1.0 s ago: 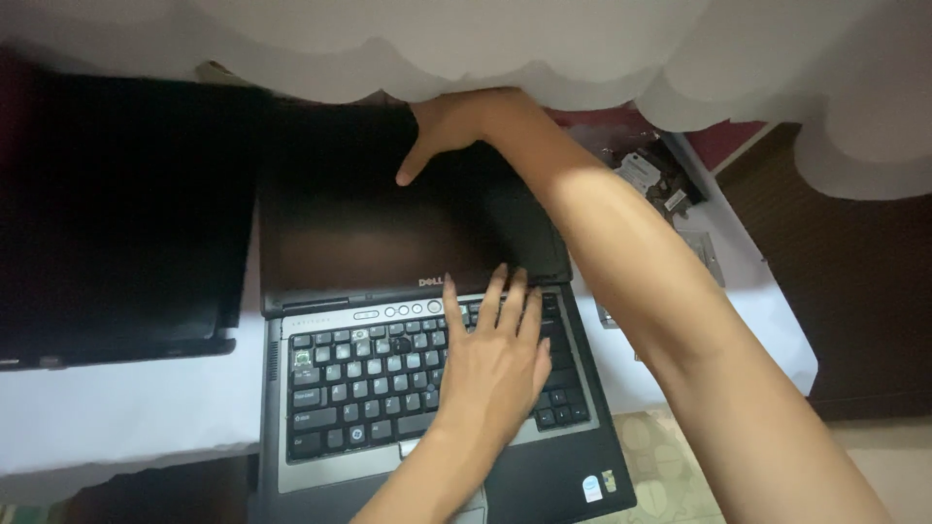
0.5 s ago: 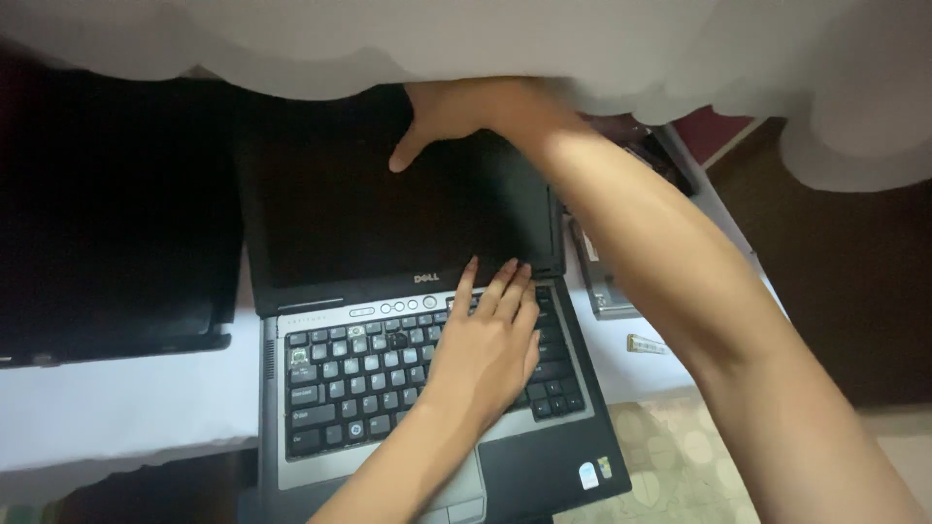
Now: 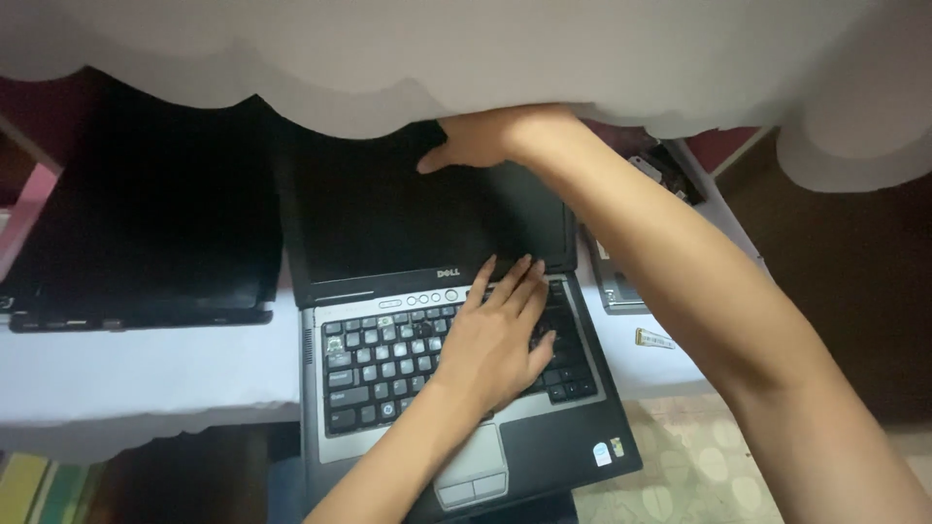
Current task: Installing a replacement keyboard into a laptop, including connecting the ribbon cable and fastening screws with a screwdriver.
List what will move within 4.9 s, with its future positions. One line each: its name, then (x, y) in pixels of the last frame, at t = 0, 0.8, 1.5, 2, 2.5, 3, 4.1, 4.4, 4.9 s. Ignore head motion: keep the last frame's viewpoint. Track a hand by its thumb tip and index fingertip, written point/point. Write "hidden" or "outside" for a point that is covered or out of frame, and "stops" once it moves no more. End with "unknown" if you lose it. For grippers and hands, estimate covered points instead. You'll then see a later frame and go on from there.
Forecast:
gray Dell laptop: (447, 294) (450, 302) (467, 329) (470, 324) (462, 329) (455, 297) (451, 266) (462, 250) (459, 273)
left hand: (555, 333)/(547, 281) (559, 342)/(549, 288) (552, 335)/(542, 306) (535, 360)/(542, 319) outside/(335, 494) (392, 462)/(351, 377) (559, 294)/(552, 263) (571, 279)/(562, 248) (573, 287)/(555, 250)
right hand: (419, 161)/(420, 97) (467, 126)/(485, 56) (590, 258)/(559, 231) (633, 231)/(646, 207) (621, 214)/(616, 198) (609, 171)/(607, 155) (583, 136)/(594, 96) (581, 114)/(585, 84) (594, 160)/(593, 135)

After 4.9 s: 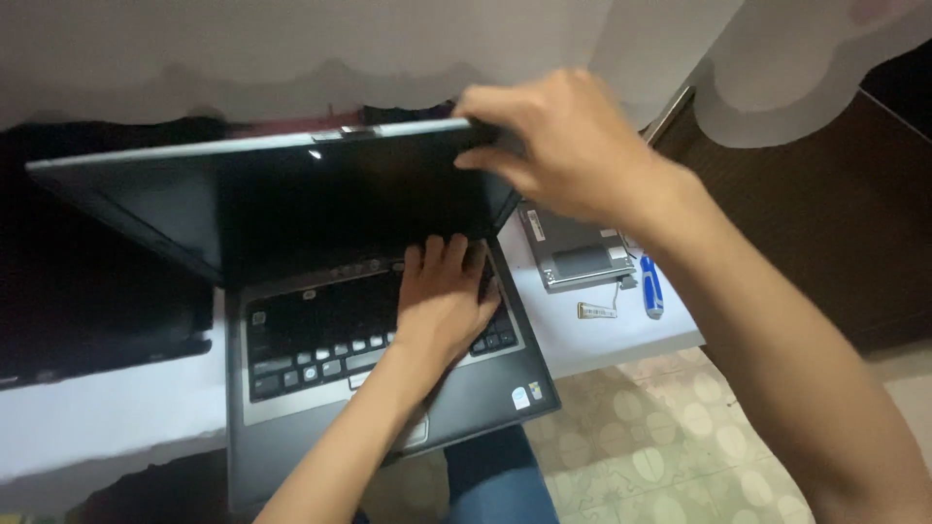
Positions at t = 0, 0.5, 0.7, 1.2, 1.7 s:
gray Dell laptop: (364, 288) (359, 379) (351, 380) (362, 386) (361, 379)
left hand: (495, 281)/(475, 246) (179, 451)/(192, 417) (94, 483)/(149, 446) (194, 516)/(172, 465) (223, 492)/(249, 462)
right hand: (465, 159)/(458, 135) (503, 304)/(472, 292) (513, 359)/(469, 342) (491, 458)/(459, 418) (459, 465)/(442, 398)

